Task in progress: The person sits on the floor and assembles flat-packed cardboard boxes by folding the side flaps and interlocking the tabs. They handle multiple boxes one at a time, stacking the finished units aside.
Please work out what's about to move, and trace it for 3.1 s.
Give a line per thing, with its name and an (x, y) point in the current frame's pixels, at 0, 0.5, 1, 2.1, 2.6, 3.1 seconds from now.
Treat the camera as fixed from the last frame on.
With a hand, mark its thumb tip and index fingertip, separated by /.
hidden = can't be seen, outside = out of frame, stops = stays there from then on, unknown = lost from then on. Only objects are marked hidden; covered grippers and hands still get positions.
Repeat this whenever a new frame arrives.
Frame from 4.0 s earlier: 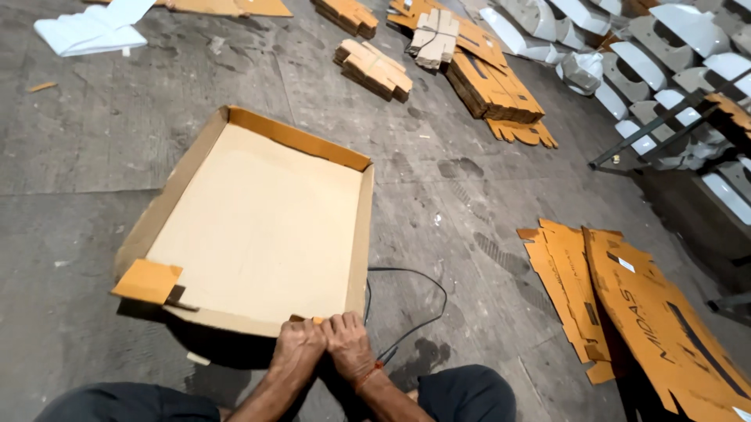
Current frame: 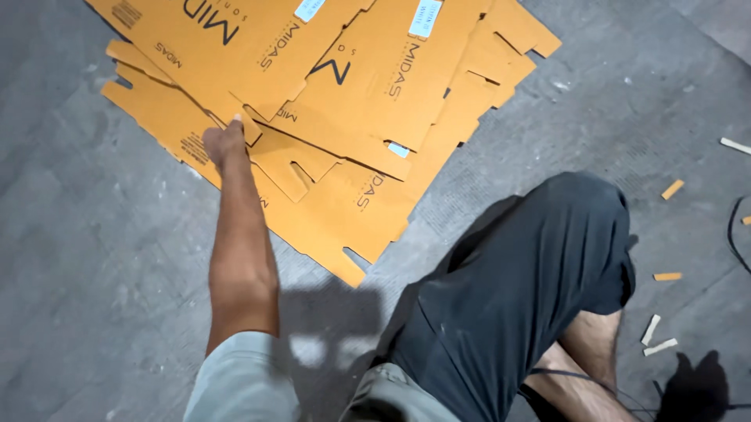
stack of flat orange cardboard box blanks: (334, 117) (333, 119) (315, 121) (348, 112) (299, 107) (299, 132)
left hand: (235, 118)/(224, 130) (258, 133)/(244, 143) (333, 157)/(333, 160) outside (244, 180)/(245, 173) (247, 162)/(235, 168)

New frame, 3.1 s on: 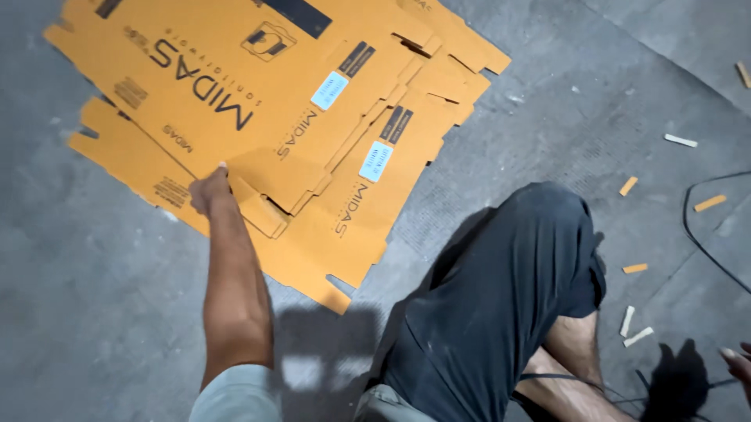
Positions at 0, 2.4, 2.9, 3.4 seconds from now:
stack of flat orange cardboard box blanks: (276, 129) (298, 121) (288, 104) (275, 83)
left hand: (225, 166)/(212, 173) (262, 48)/(271, 58) unknown

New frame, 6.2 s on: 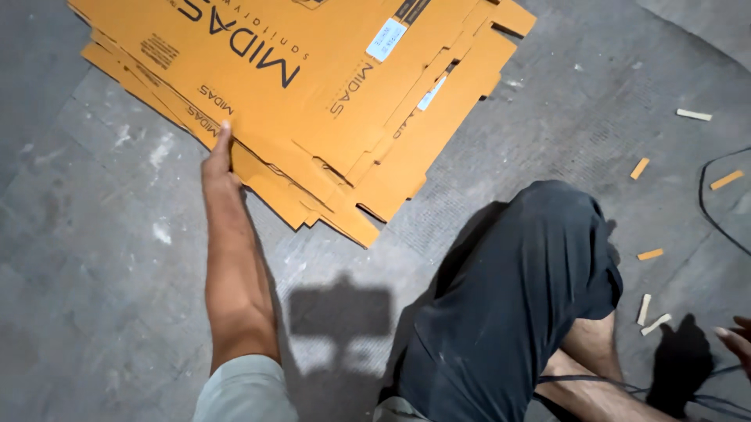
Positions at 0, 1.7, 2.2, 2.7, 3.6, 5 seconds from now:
stack of flat orange cardboard box blanks: (305, 94) outside (734, 54) (738, 136) (744, 247) (700, 255)
left hand: (225, 122)/(235, 125) outside outside outside (672, 142)/(630, 127) (693, 138)/(664, 85)
right hand: (713, 323)/(740, 321) outside unknown

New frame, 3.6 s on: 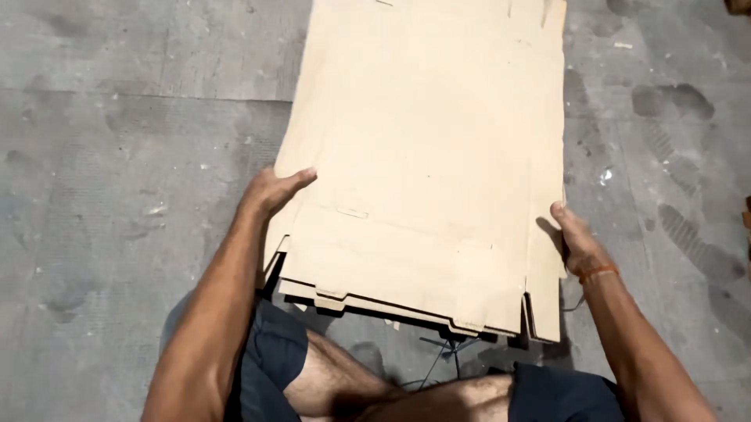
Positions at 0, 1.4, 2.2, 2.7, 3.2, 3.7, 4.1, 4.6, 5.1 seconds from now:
stack of flat orange cardboard box blanks: (422, 176) (419, 195) stops
orange cardboard box blank with beige inside: (425, 158) (432, 172) (425, 174) (418, 170) (409, 180) (431, 161) (422, 189) (428, 202) (415, 201)
left hand: (312, 172)/(298, 173) (326, 156)/(283, 142) (355, 170)/(350, 152) (361, 148)/(344, 117) (371, 163)/(339, 132) (310, 184)/(325, 156) (290, 196)/(303, 177) (297, 209)/(300, 208) (325, 212)/(329, 203)
right hand: (547, 208)/(542, 211) (538, 194)/(556, 201) (511, 210)/(516, 185) (454, 199)/(494, 173) (444, 203)/(486, 180) (529, 222)/(546, 225) (562, 257)/(537, 238) (545, 231)/(548, 225) (520, 245)/(515, 235)

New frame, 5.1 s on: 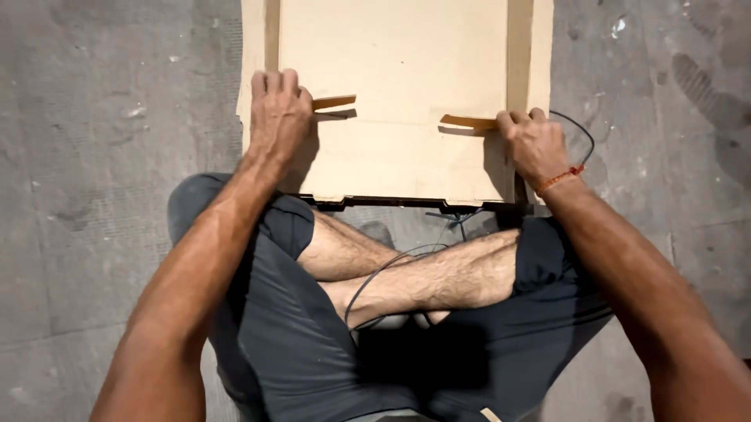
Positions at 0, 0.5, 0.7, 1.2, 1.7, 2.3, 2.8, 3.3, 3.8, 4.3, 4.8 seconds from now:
orange cardboard box blank with beige inside: (395, 88) (399, 98) (393, 99) (388, 92) (387, 80) (393, 55) (391, 61) (387, 44) outside outside (375, 32)
left hand: (295, 109)/(298, 98) (329, 128)/(308, 111) (354, 170)/(303, 115) (348, 190)/(307, 140) (350, 148)/(311, 139) (339, 100)/(314, 98) (349, 88)/(319, 83) (355, 124)/(337, 104) (393, 153)/(396, 139) (383, 162)/(391, 152) (380, 157)/(386, 142)
right hand: (510, 130)/(505, 118) (472, 180)/(499, 127) (461, 201)/(491, 125) (462, 188)/(496, 144) (472, 168)/(491, 139) (466, 116)/(502, 92) (436, 139)/(449, 122) (426, 130)/(443, 122) (412, 145)/(425, 141) (417, 163)/(412, 146) (406, 157)/(409, 152)

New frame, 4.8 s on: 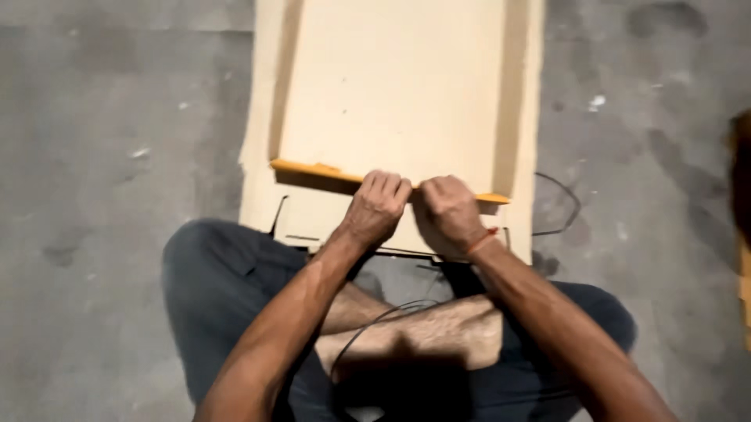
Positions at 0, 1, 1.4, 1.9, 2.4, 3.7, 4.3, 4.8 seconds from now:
orange cardboard box blank with beige inside: (397, 88) (409, 113) (418, 116) (422, 111) (414, 114) (411, 64) (414, 37) (411, 37)
left hand: (395, 199)/(402, 185) (366, 187)/(369, 179) (362, 189)/(366, 179) (342, 164)/(345, 162) (338, 168)/(339, 162) (343, 176)/(342, 164) (340, 179)/(333, 175) unknown
right hand: (420, 200)/(424, 195) (403, 195)/(399, 180) (386, 195)/(386, 176) (364, 178)/(378, 165) (365, 169)/(366, 163) (466, 200)/(464, 188) (467, 207)/(463, 199) unknown

